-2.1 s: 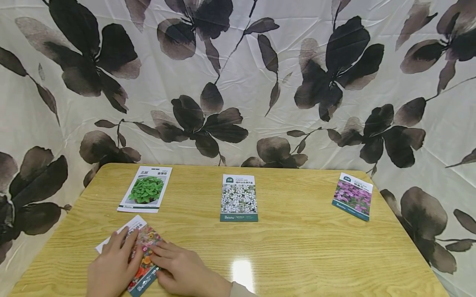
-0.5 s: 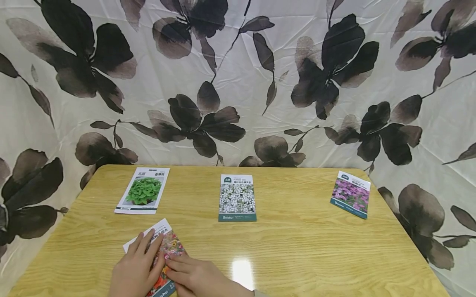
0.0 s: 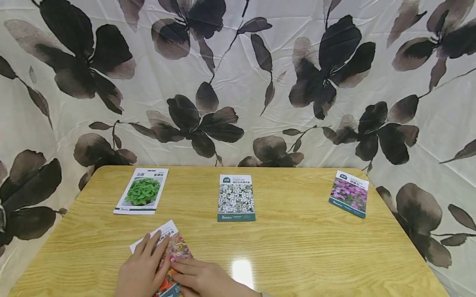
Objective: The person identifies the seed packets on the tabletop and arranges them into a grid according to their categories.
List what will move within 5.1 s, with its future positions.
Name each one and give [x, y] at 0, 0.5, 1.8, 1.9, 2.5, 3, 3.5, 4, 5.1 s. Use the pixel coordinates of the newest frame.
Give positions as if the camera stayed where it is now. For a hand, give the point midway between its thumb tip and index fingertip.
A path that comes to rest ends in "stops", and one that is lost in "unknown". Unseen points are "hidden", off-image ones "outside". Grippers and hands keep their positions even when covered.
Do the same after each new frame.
multicolored flower seed packet: [164, 259] [171, 260] [180, 262] [180, 262] [182, 262] [182, 263] [182, 264] [185, 267] [193, 269]
left hand: [165, 244] [167, 246] [173, 250] [175, 249] [175, 249] [175, 250] [176, 251] [179, 252] [188, 252]
right hand: [170, 279] [176, 283] [181, 286] [182, 285] [181, 286] [180, 287] [179, 291] [182, 294] [191, 296]

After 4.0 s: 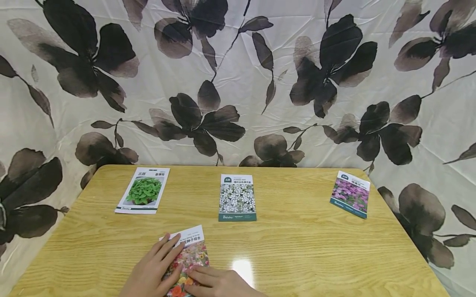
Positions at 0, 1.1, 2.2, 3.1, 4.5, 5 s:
multicolored flower seed packet: [186, 266] [195, 268] [203, 270] [211, 271] [230, 271] [235, 271]
left hand: [180, 252] [189, 251] [197, 254] [205, 255] [224, 256] [229, 256]
right hand: [184, 294] [193, 295] outside [215, 296] [229, 294] [234, 293]

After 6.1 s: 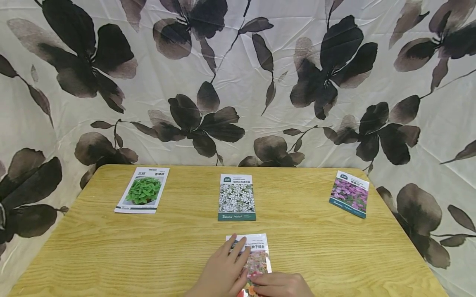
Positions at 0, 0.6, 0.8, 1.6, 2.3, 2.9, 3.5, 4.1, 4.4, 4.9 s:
multicolored flower seed packet: [249, 271] [256, 270] [260, 268] [268, 264] [276, 259] [282, 254] [286, 245] [286, 237] [286, 232] [286, 222]
left hand: [243, 256] [250, 255] [253, 254] [261, 250] [269, 244] [274, 240] [277, 230] [277, 223] [277, 219] [277, 213]
right hand: [247, 291] [255, 290] [257, 289] [263, 282] [270, 275] [275, 269] [277, 258] [279, 248] [279, 242] [278, 231]

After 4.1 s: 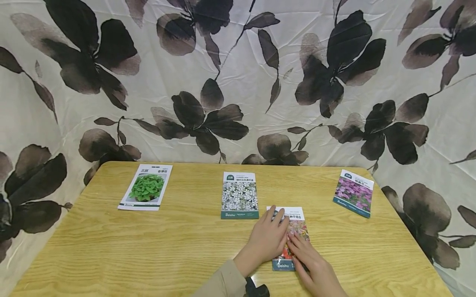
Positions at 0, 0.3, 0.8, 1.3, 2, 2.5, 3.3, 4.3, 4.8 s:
multicolored flower seed packet: [289, 236] [289, 231] [289, 221] [287, 214] [285, 208] [285, 203] [284, 197] stops
left hand: [280, 222] [280, 218] [280, 211] [279, 209] [278, 208] [277, 206] stops
right hand: [282, 247] [282, 241] [281, 230] [281, 223] [279, 216] [278, 210] [277, 204] stops

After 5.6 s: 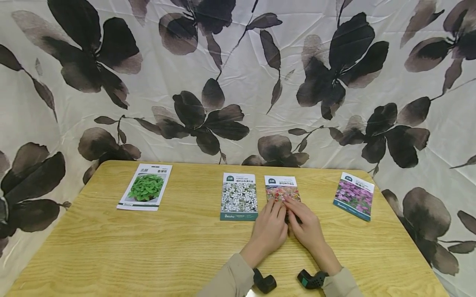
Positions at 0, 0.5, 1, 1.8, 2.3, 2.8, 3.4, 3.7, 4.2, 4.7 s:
left hand: [277, 210] [263, 222] [235, 227] [178, 204] [148, 191] [125, 188] [127, 187] [126, 192] [131, 197] [131, 198]
right hand: [279, 205] [277, 208] [270, 213] [251, 217] [237, 216] [206, 208] [167, 203] [152, 201] [142, 207] [142, 209]

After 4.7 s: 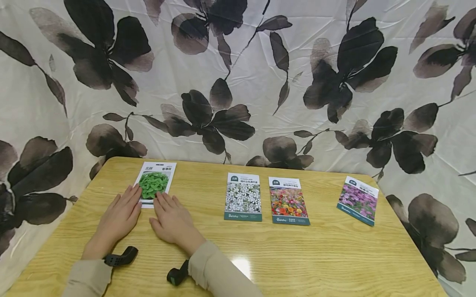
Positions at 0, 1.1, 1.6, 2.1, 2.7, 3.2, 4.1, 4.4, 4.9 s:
white seed packet with green mint leaves: [152, 184] [158, 195] [160, 202] [163, 208] [170, 217] [174, 223] [179, 234] [179, 235] [181, 241]
left hand: [136, 195] [144, 207] [147, 213] [152, 218] [159, 228] [162, 235] [169, 248] [168, 243] [172, 245]
right hand: [147, 206] [157, 214] [161, 221] [165, 228] [170, 240] [175, 247] [176, 243] unknown

